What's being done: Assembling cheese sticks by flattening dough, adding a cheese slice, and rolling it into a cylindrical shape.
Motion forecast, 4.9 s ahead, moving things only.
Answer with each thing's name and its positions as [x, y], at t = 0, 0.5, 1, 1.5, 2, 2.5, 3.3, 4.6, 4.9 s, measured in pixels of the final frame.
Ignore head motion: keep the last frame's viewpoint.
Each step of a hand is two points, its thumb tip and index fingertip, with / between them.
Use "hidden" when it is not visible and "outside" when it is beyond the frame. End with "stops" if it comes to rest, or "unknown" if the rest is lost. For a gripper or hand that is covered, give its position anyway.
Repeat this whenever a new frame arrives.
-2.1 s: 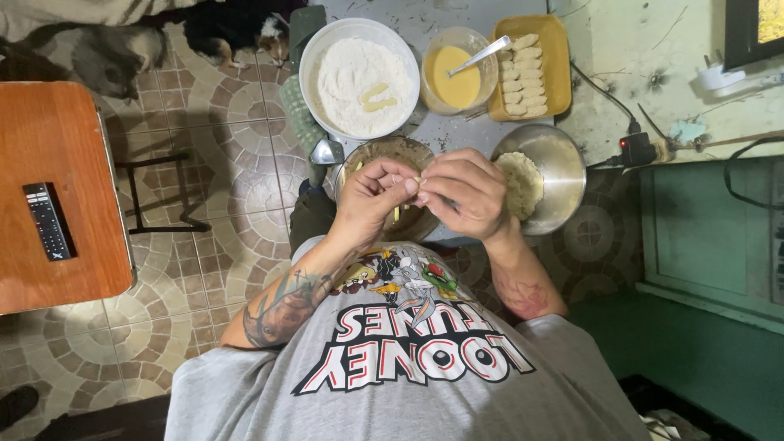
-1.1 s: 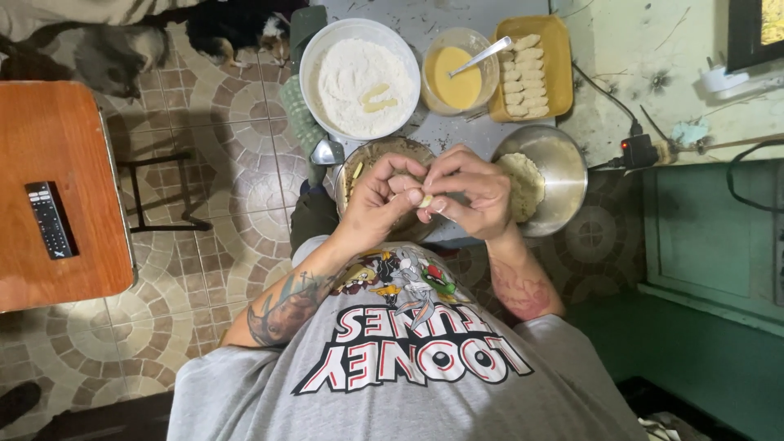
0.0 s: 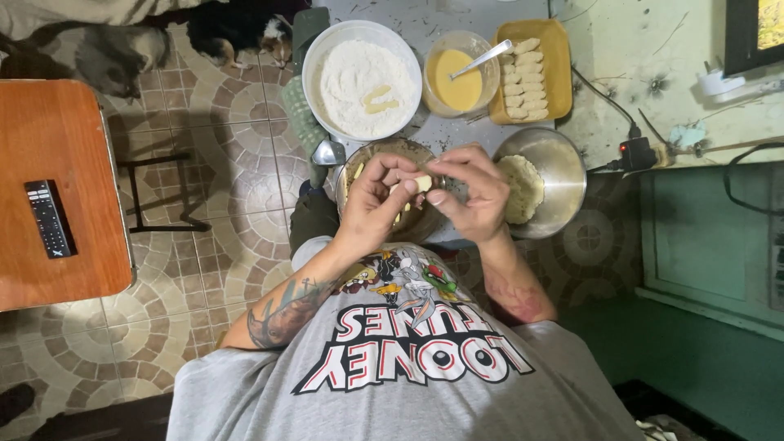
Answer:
cheese-filled dough stick: [423, 184] [425, 186] [415, 178] [405, 187] [406, 186] [408, 186] [405, 178] [369, 82] [369, 82]
left hand: [411, 182]/[412, 165] [414, 185]/[411, 160] [398, 173]/[403, 143] [363, 140]/[424, 133] [356, 135]/[413, 116] [382, 132]/[425, 137] [370, 133]/[416, 124] [380, 77]/[379, 87] [403, 182]/[397, 189]
right hand: [430, 193]/[431, 167] [427, 188]/[422, 170] [414, 180]/[416, 163] [386, 182]/[385, 135] [366, 231]/[370, 154] [401, 202]/[401, 162] [424, 199]/[434, 112] [578, 218]/[599, 203] [496, 196]/[518, 176]

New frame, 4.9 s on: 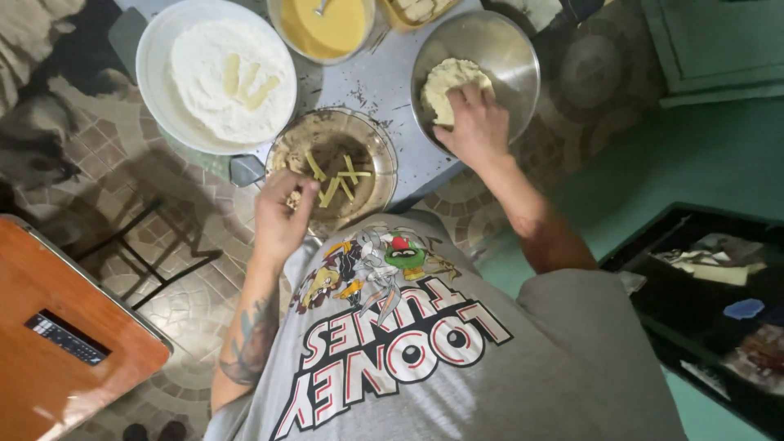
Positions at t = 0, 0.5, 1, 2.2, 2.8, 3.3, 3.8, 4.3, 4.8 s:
small round piece of dough: hidden hidden [472, 107] [305, 194] [308, 199] [354, 167] [316, 175] [339, 180] [334, 179]
left hand: [319, 185]/[317, 193] [298, 197]/[302, 202] [299, 191]/[303, 196] [300, 167]/[312, 152] [298, 172]/[311, 150] [347, 145]/[354, 119] [298, 143]/[325, 146] [327, 150]/[349, 114] [249, 143]/[325, 111]
right hand: [437, 130]/[450, 96] [441, 117]/[461, 101] [468, 112]/[467, 94] [444, 131]/[441, 118] [466, 117]/[466, 110] [350, 164]/[346, 161] [474, 108]/[476, 98] [426, 132]/[436, 93] [302, 180]/[290, 119]

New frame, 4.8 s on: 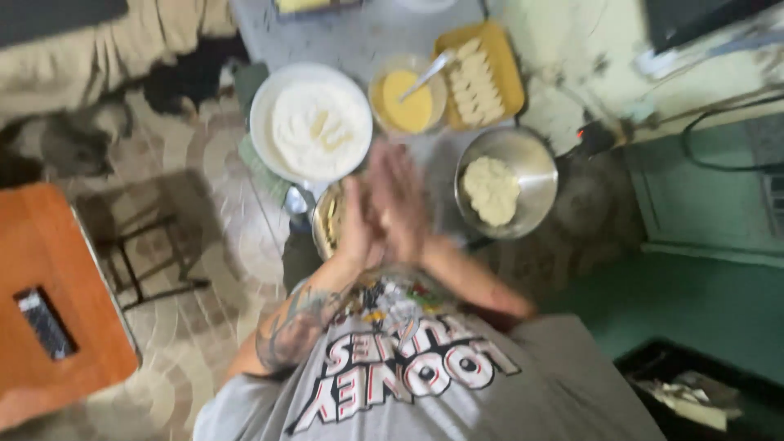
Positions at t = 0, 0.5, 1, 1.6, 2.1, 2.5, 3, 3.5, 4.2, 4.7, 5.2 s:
left hand: [352, 163]/[396, 162] [393, 190]/[413, 158] [376, 178]/[405, 152] [374, 179]/[396, 162] [348, 151]/[403, 138] [336, 177]/[384, 134] [322, 179]/[376, 142] [386, 211]/[401, 164] [384, 197]/[390, 192] [384, 200]/[406, 167] [354, 158]/[329, 192]
right hand: [361, 209]/[373, 160] [380, 244]/[372, 150] [388, 222]/[395, 197] [405, 215]/[405, 169] [342, 250]/[338, 176] [361, 277]/[339, 169] [371, 236]/[361, 130] [367, 248]/[356, 146] [360, 200]/[342, 154] [393, 235]/[361, 161] [378, 259]/[338, 191]

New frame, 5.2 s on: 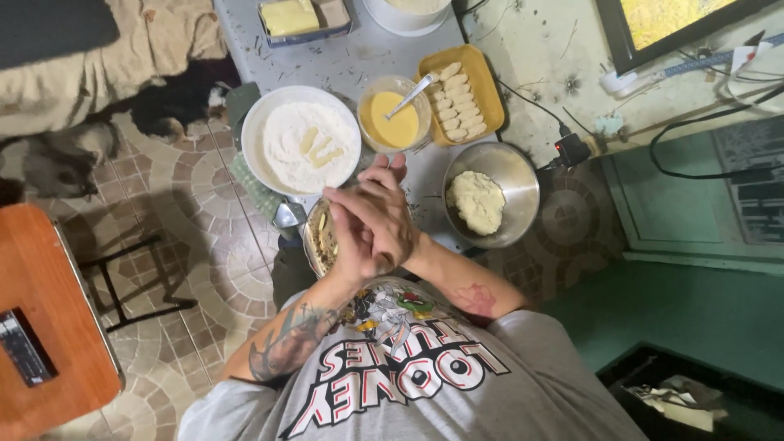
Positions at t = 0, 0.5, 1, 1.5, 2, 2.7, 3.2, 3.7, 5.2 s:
small round piece of dough: hidden hidden [361, 228] [357, 234] [363, 238] [371, 242] [367, 229] [365, 239] [362, 240]
left hand: [346, 173]/[323, 205] [330, 182]/[387, 164] [311, 195]/[367, 163] [304, 195]/[371, 164] [330, 191]/[376, 179] [332, 196]/[383, 192] [320, 192]/[377, 178] [321, 197]/[368, 176] [320, 182]/[375, 184]
right hand: [372, 268]/[332, 204] [361, 230]/[327, 195] [360, 231]/[353, 207] [369, 245]/[364, 234] [351, 240]/[324, 188] [347, 203]/[330, 176] [370, 169]/[348, 156] [365, 241]/[352, 224] [337, 201]/[322, 182]

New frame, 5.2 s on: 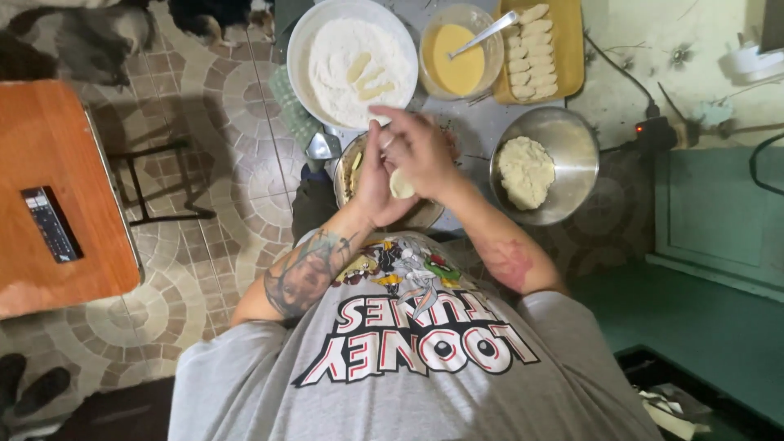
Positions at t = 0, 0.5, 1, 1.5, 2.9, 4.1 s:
left hand: [371, 107]/[432, 122] [368, 131]/[428, 150] [373, 132]/[419, 128] [360, 131]/[425, 124] [365, 130]/[410, 132] [365, 135]/[432, 149]
right hand: [384, 134]/[370, 109] [397, 156]/[373, 129] [388, 131]/[373, 125] [397, 187]/[386, 173] [384, 147]/[371, 124] [398, 148]/[381, 126]

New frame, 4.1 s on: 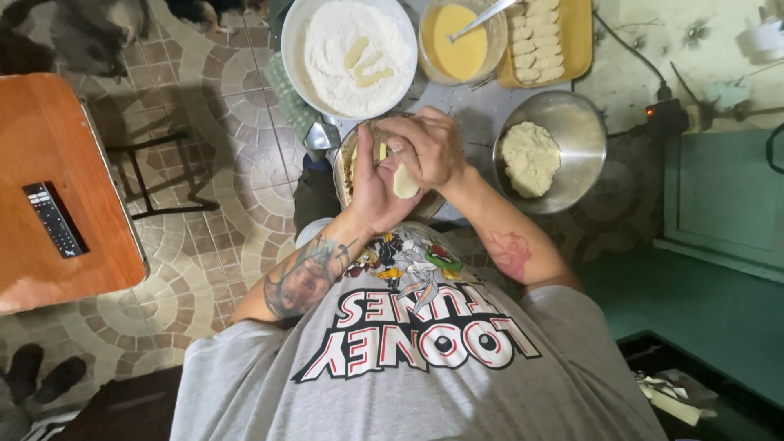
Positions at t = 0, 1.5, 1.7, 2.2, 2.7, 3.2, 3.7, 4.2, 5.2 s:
small round piece of dough: [405, 181] [396, 181] [397, 182] [400, 184] [398, 190] [405, 195] [401, 187] [407, 201] hidden
left hand: [360, 129]/[429, 142] [346, 131]/[424, 111] [366, 118]/[432, 116] [362, 124]/[433, 129] [356, 115]/[430, 132] [367, 119]/[447, 138] [360, 134]/[438, 135] [352, 129]/[434, 112] [370, 110]/[425, 129]
right hand: [394, 141]/[376, 118] [414, 153]/[394, 135] [375, 144]/[364, 123] [391, 132]/[375, 111] [391, 151]/[372, 129] [386, 139]/[365, 127] [408, 172]/[380, 148] [413, 199]/[402, 193] [381, 146]/[376, 120]

